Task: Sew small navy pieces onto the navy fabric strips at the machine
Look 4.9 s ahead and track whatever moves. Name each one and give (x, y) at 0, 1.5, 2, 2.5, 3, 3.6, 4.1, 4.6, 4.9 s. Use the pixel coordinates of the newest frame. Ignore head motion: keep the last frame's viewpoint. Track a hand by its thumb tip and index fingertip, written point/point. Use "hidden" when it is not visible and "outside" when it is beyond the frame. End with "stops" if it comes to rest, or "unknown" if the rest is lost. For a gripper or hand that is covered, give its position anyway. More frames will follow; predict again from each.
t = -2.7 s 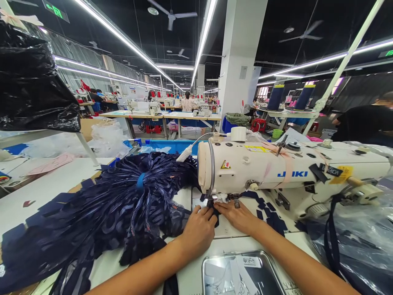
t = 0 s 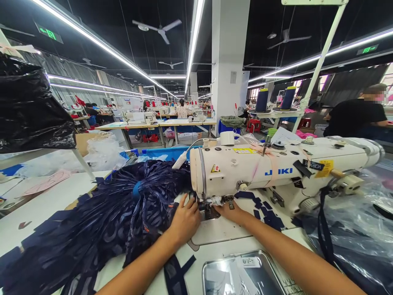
navy fabric strip: (175, 275) (175, 275) (190, 248) (201, 229) (209, 216) (207, 226) (204, 227) (206, 225) (206, 223)
small navy fabric piece: hidden hidden hidden hidden (225, 209) (215, 216) stops
left hand: (199, 214)/(200, 214) (196, 206)/(203, 202) unknown
right hand: (213, 205)/(210, 204) (215, 207)/(210, 207) (237, 196)/(234, 197) (243, 196)/(238, 197) (228, 216)/(224, 217) (219, 221)/(217, 222) (218, 218)/(215, 221) stops

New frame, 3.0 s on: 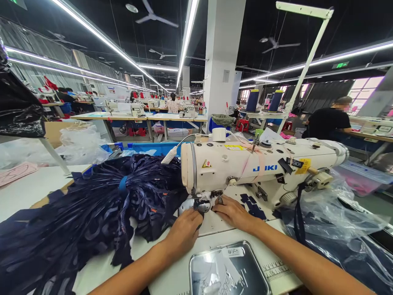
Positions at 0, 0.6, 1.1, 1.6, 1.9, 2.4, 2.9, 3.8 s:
navy fabric strip: (199, 211) (200, 218) (201, 219) (202, 218) (202, 217) (201, 216) (200, 213) (195, 209)
small navy fabric piece: (213, 205) (204, 212) (202, 212) (204, 212) (203, 212) (200, 208) stops
left hand: (193, 227)/(200, 230) (193, 238)/(204, 230) (195, 242)/(203, 231) (195, 238)/(202, 233) (193, 238)/(202, 232) (196, 233)/(203, 229) (196, 228)/(202, 224) (184, 221)/(197, 218)
right hand: (216, 212)/(212, 212) (208, 216)/(205, 218) (207, 213)/(203, 216) (204, 209)/(205, 216) (205, 212)/(203, 216) (209, 212)/(200, 212) (210, 211)/(199, 210) (205, 215)/(200, 213)

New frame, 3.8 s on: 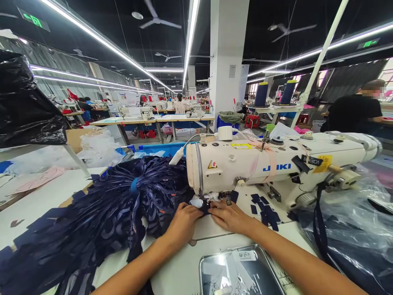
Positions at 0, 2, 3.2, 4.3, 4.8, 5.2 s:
left hand: (193, 220)/(206, 218) (194, 210)/(200, 201) stops
right hand: (214, 215)/(208, 213) (211, 203)/(209, 205) (209, 208)/(208, 204) (212, 205)/(209, 204) (212, 207)/(210, 204) (214, 203)/(211, 205)

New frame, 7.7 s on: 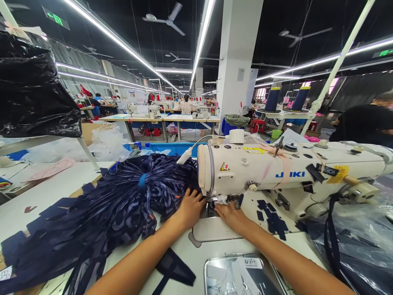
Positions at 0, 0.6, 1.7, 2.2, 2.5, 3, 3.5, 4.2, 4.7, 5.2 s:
navy fabric strip: (173, 265) (173, 265) hidden (220, 211) (218, 218) (211, 220) (210, 220) (213, 215) (213, 213) (213, 212)
small navy fabric piece: hidden hidden (237, 200) (229, 208) (224, 213) (214, 211) (213, 212) (213, 209) stops
right hand: (218, 209)/(214, 208) (219, 206)/(213, 206) (243, 193)/(242, 198) unknown

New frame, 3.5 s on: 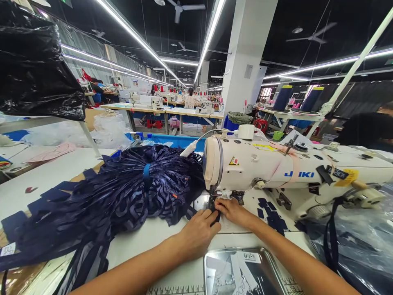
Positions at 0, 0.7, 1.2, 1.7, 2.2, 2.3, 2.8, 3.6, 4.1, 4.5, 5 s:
navy fabric strip: (214, 212) (214, 210) (215, 208) (215, 206) (212, 204) stops
left hand: (210, 234)/(214, 231) (207, 229)/(215, 226) (211, 223)/(217, 220) (213, 216)/(217, 212) (203, 215)/(215, 216) (200, 212)/(212, 212) (203, 217)/(214, 212) (197, 214)/(212, 210) (196, 206)/(212, 204) (203, 204)/(204, 202) (200, 203)/(207, 196)
right hand: (216, 206)/(216, 211) (224, 211)/(215, 209) (225, 209)/(214, 206) (225, 209)/(214, 202) (221, 210)/(215, 205) (219, 211)/(214, 208) (222, 211)/(213, 210) (220, 212)/(214, 210) (218, 206)/(213, 202) (218, 198)/(214, 197) (219, 202)/(217, 202)

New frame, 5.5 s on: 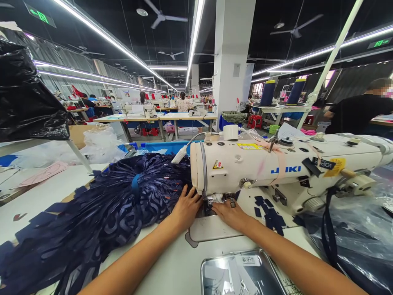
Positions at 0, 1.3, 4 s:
tied bundle of navy fabric strips: (114, 203) (102, 222) (137, 175)
left hand: (196, 208)/(202, 203) (48, 245)/(73, 226) (175, 223)/(179, 218)

